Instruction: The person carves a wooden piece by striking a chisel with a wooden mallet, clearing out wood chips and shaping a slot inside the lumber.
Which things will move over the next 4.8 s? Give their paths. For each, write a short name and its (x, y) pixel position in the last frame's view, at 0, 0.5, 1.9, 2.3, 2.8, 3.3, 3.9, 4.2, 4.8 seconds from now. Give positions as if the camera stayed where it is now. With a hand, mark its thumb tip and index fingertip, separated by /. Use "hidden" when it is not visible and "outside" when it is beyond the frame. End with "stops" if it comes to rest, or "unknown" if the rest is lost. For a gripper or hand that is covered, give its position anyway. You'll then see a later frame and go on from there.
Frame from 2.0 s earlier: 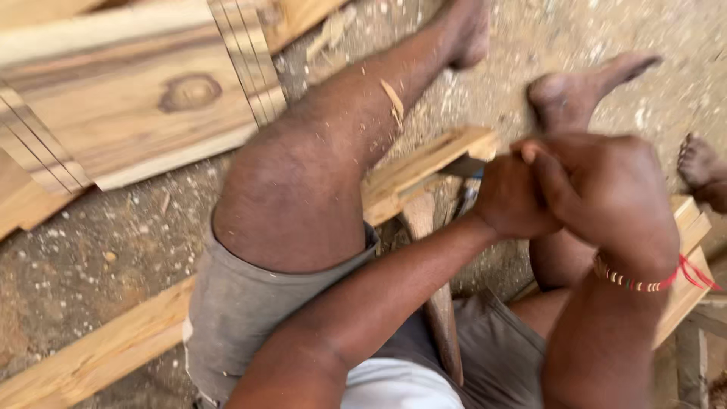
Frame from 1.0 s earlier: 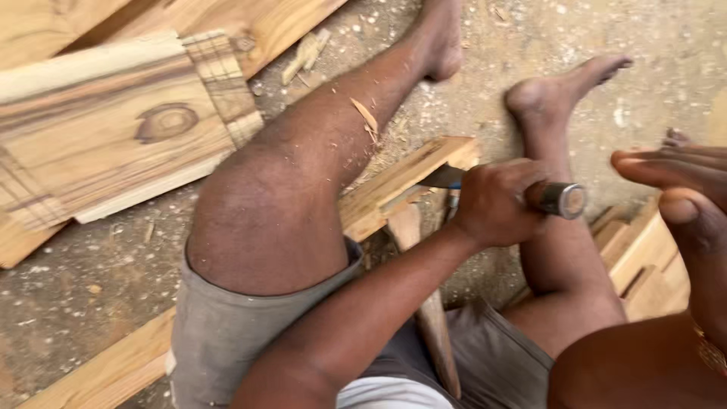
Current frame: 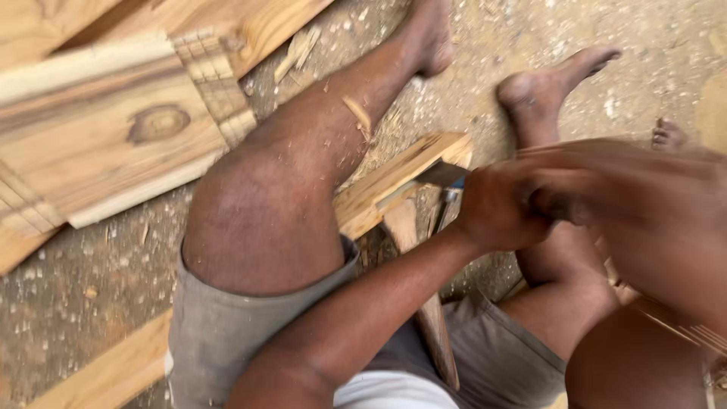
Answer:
wide chisel with blue band: (483, 186) (484, 181) (472, 177) (465, 182) (447, 182) (441, 193) (442, 213) (463, 199) (466, 208)
left hand: (546, 197)/(533, 181) (548, 200)/(530, 175) (525, 195)/(517, 166) (528, 211)/(522, 182) (520, 212)/(508, 182) (520, 210)/(501, 189) (515, 222)/(495, 216) (521, 229)/(511, 218) (510, 233)/(500, 220)
right hand: (509, 167)/(502, 146) (495, 150)/(495, 125) (487, 151)/(488, 140) (481, 163)/(482, 155) (475, 160)/(477, 149) (474, 183)/(473, 169) (477, 201)/(474, 196) (487, 196)/(492, 194) (485, 208)/(492, 207)

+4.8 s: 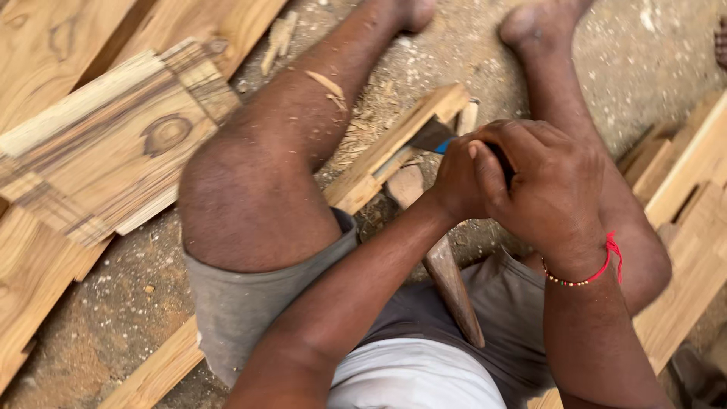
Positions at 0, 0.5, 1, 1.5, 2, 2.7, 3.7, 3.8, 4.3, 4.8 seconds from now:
wide chisel with blue band: (450, 148) (439, 161) (453, 178) (542, 259) (589, 156) (491, 135) stops
left hand: (514, 170)/(503, 158) (502, 170)/(488, 155) (532, 194)/(515, 194) (584, 311)/(594, 306) (467, 269)/(462, 238) (459, 401)/(464, 383) outside outside outside outside
right hand: (464, 142)/(472, 139) (464, 147)/(469, 136) (555, 168)/(542, 151) (511, 209)/(510, 184) (515, 176)/(514, 172) outside/(486, 407) outside outside outside outside

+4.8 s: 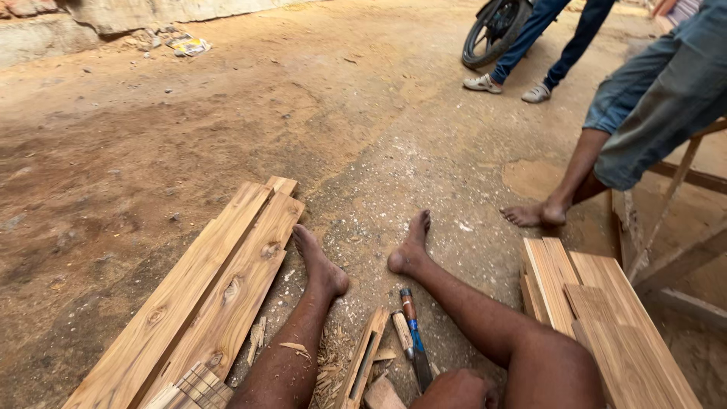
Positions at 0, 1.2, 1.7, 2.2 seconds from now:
left hand: (292, 227)/(296, 243) outside/(472, 408) outside/(459, 406) outside/(413, 398)
right hand: (431, 203)/(433, 221) (433, 203)/(432, 217) (438, 202)/(435, 218) outside/(516, 405)

